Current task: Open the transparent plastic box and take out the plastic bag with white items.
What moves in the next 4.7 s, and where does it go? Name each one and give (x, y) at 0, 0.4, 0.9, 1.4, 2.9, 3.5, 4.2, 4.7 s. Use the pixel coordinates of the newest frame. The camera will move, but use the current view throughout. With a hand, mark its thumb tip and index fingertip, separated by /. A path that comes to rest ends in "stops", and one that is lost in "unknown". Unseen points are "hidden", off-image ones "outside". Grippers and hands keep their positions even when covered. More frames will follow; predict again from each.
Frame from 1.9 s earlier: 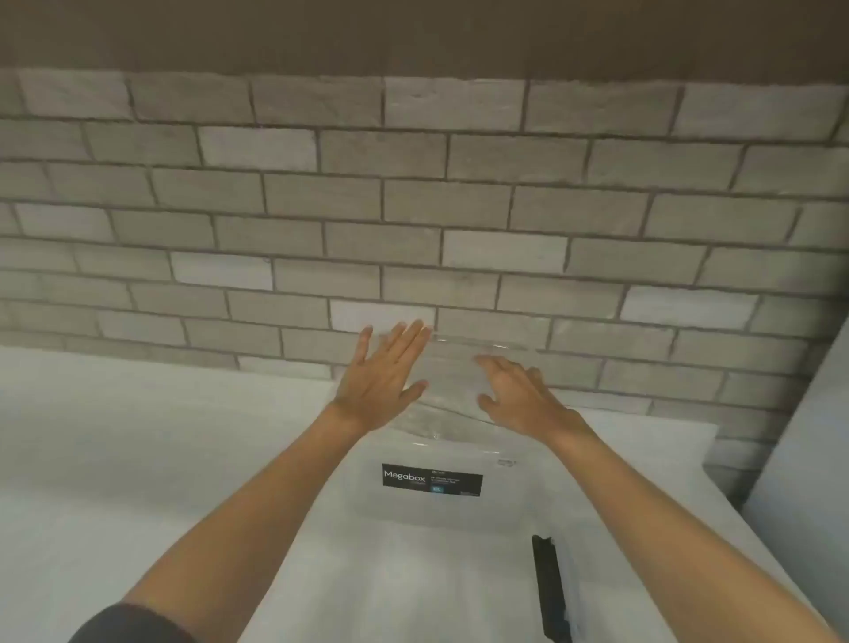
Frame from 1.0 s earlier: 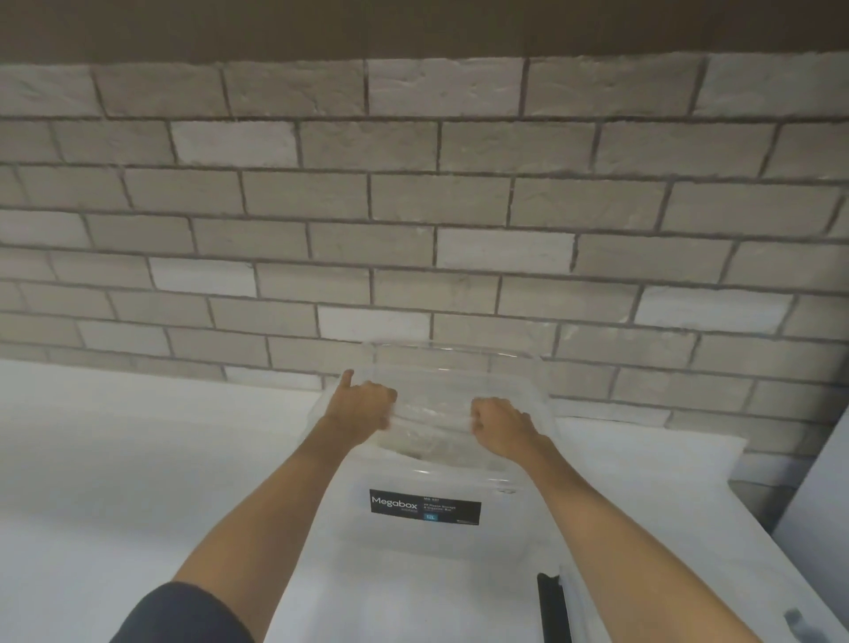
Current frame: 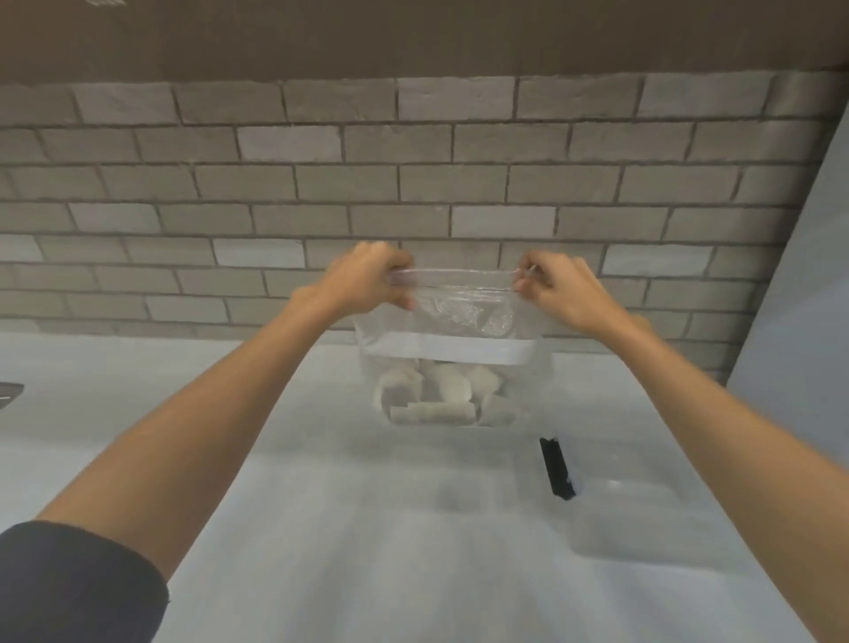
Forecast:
clear zip bag of white items: (451, 353) (454, 515) (460, 536) (465, 526) (472, 533) (470, 536) (473, 538) (470, 530)
left hand: (415, 305)/(396, 286) (419, 465)/(401, 445) (445, 472)/(441, 432) (447, 433)/(437, 434) (443, 414)/(444, 419) (470, 417)/(471, 447) (474, 427)/(468, 446) (461, 429)/(432, 437)
right hand: (525, 279)/(520, 279) (523, 437)/(524, 442) (486, 487)/(466, 437) (491, 429)/(483, 430) (481, 432)/(487, 445) (486, 445)/(487, 448) (475, 437)/(481, 451) (483, 410)/(480, 423)

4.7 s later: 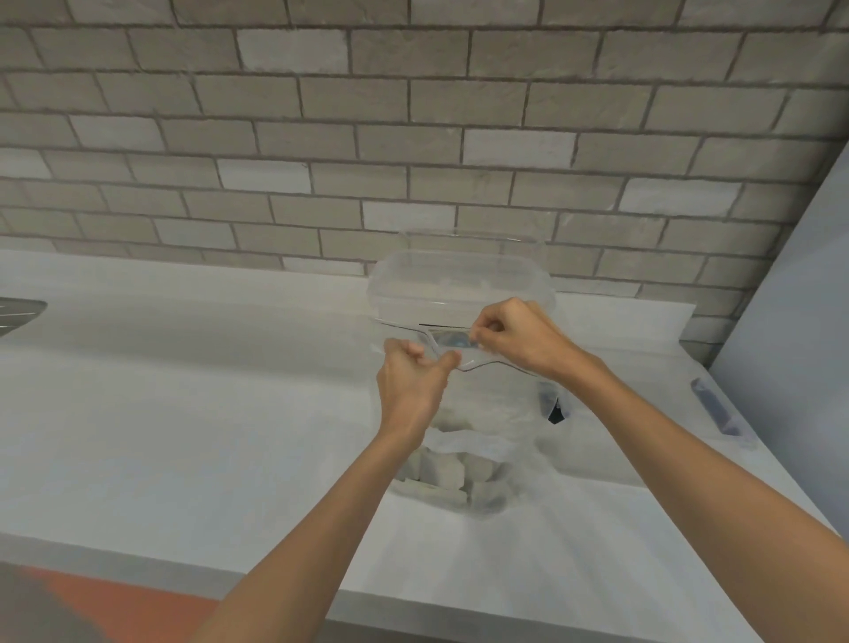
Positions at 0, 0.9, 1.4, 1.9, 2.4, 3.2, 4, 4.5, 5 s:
clear zip bag of white items: (458, 435) (452, 438) (455, 442) (452, 436) (440, 432) (435, 442) (442, 454) (447, 467) (439, 465)
left hand: (456, 346)/(428, 353) (417, 322)/(391, 331) (372, 372)/(391, 342) (407, 378)/(415, 311) (397, 383)/(380, 315) (424, 437)/(397, 401) (395, 408)/(403, 416) (420, 440)/(430, 418) (400, 484)/(416, 424)
right hand: (479, 331)/(476, 343) (441, 340)/(431, 345) (458, 317)/(447, 320) (494, 380)/(478, 366) (521, 386)/(465, 360) (454, 414)/(467, 409) (484, 438)/(477, 410) (479, 439)/(457, 414) (466, 488)/(467, 428)

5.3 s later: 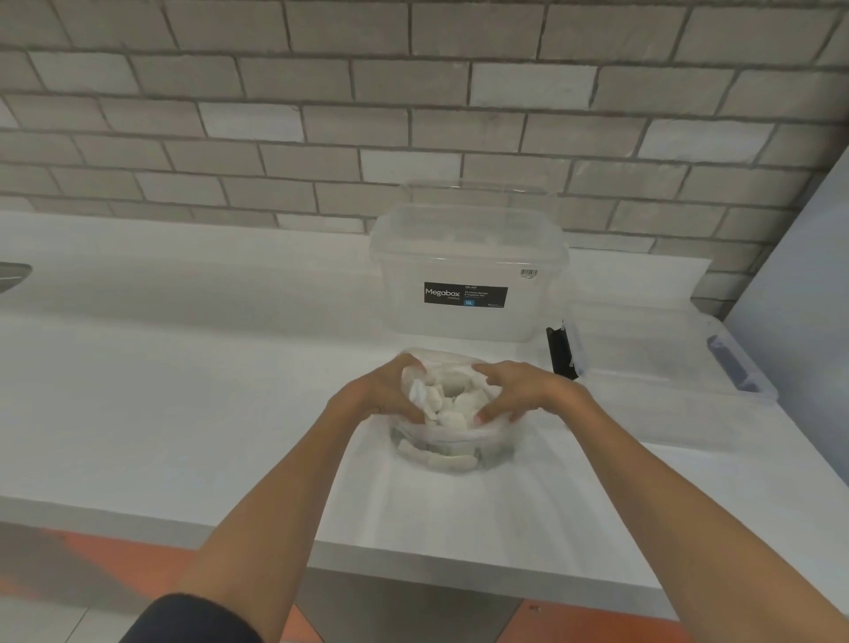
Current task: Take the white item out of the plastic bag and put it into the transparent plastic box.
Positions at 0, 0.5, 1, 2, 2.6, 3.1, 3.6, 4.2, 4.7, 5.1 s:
small white packet: hidden hidden hidden (425, 356) (411, 360) (531, 310) (635, 293) (614, 324) (589, 354) (585, 363)
small white packet: hidden hidden hidden hidden (456, 374) (565, 297) (675, 278) (669, 328) (631, 352) (620, 358)
left hand: (422, 419)/(426, 375) (434, 397)/(424, 373) (421, 356)/(433, 354) (433, 361)/(426, 367) (408, 351)/(400, 338) (552, 303)/(548, 304) (664, 286)/(654, 288) (641, 307)/(631, 297) (601, 335)/(602, 329) (586, 332)/(589, 326)
right hand: (476, 425)/(474, 363) (465, 395)/(458, 371) (465, 382)/(451, 368) (453, 397)/(446, 399) (481, 370)/(477, 370) (570, 326)/(568, 319) (677, 293)/(672, 281) (672, 318)/(665, 314) (646, 337)/(630, 344) (637, 344)/(620, 349)

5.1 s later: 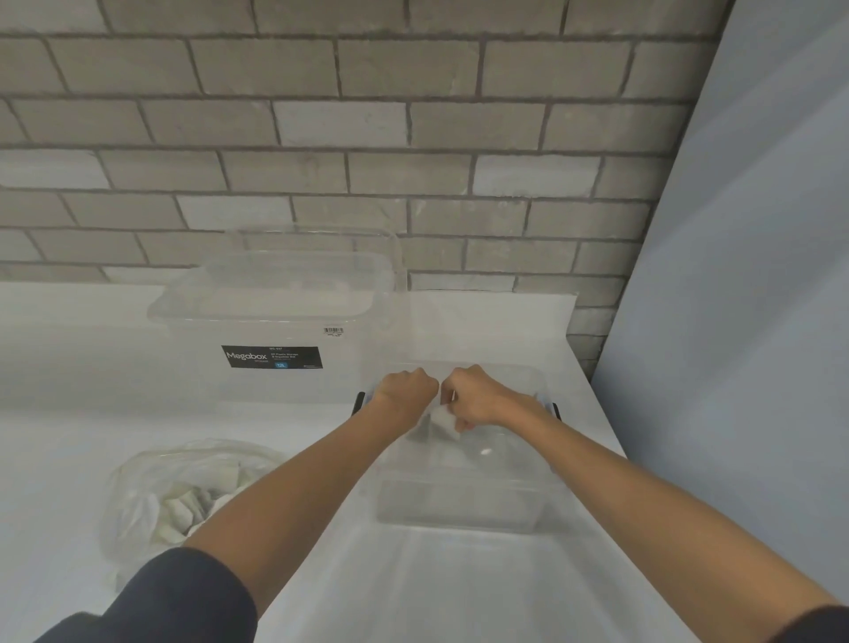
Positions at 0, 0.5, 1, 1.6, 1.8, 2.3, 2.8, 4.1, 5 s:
small white packet: (419, 426) (415, 430) (410, 431) (403, 428) stops
small white packet: (444, 422) (440, 425) (435, 424) (431, 430) stops
left hand: (407, 393)/(418, 383) (398, 398)/(409, 396) (399, 389)/(412, 398) (406, 371)/(418, 375) (402, 373)/(406, 379) (400, 372)/(410, 367) (270, 364)/(286, 357) (173, 445)/(184, 441) (121, 430)/(133, 440)
right hand: (463, 403)/(447, 410) (454, 407)/(442, 410) (451, 407)/(442, 411) (446, 402)/(432, 400) (446, 398)/(431, 396) (444, 397)/(444, 391) (311, 353)/(317, 362) (224, 448)/(217, 456) (235, 450)/(232, 447)

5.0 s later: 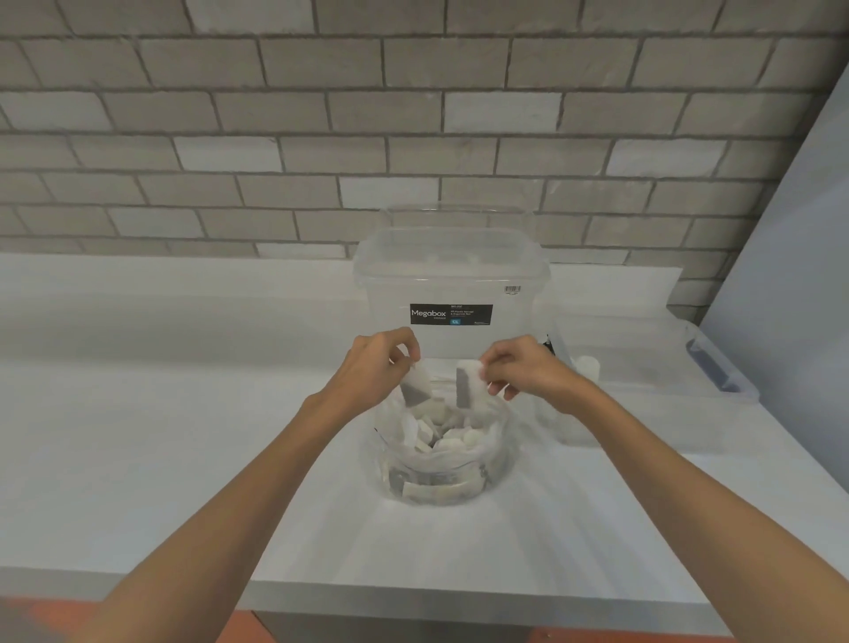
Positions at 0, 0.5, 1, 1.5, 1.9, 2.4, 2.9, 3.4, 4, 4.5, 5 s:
small white packet: (415, 384) (528, 326) (629, 321) (617, 377) (611, 379) stops
small white packet: (470, 384) (545, 308) (656, 305) (645, 368) (639, 377) (635, 376) stops
left hand: (402, 358)/(418, 364) (541, 313)/(532, 313) (632, 301)/(628, 303) (614, 360)/(617, 360) (608, 355)/(613, 359) (600, 354)/(608, 356) (613, 346)/(605, 341) (617, 335)/(602, 325) (494, 310)/(494, 314) (418, 389)/(423, 386) (408, 400)/(416, 393)
right hand: (485, 376)/(482, 374) (553, 309)/(547, 304) (666, 288)/(666, 286) (664, 343)/(646, 348) (657, 351)/(642, 355) (651, 352)/(637, 359) (652, 350)/(639, 345) (650, 340)/(644, 329) (536, 316)/(545, 323) (450, 402)/(443, 412) (434, 414)/(431, 412)

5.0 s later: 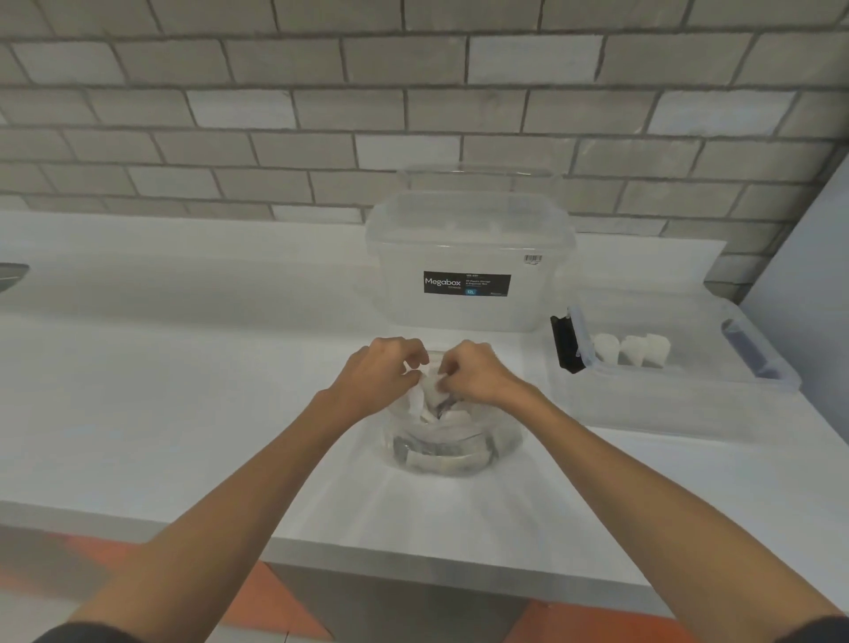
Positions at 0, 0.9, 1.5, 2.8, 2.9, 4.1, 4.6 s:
small white packet: hidden (449, 355) (409, 347) (489, 303) (521, 293) (642, 323) (637, 324)
small white packet: (435, 390) (467, 342) (480, 321) (515, 296) (556, 290) (688, 355) (687, 355)
left hand: (416, 370)/(424, 363) (461, 333)/(456, 329) (418, 323)/(404, 324) (508, 286)/(501, 284) (526, 271)/(528, 273) (636, 310)/(639, 309) (638, 317)/(638, 309)
right hand: (442, 386)/(440, 383) (461, 335)/(466, 336) (475, 352)/(471, 324) (516, 278)/(516, 277) (551, 273)/(546, 266) (705, 325)/(680, 327) (708, 323)/(682, 326)

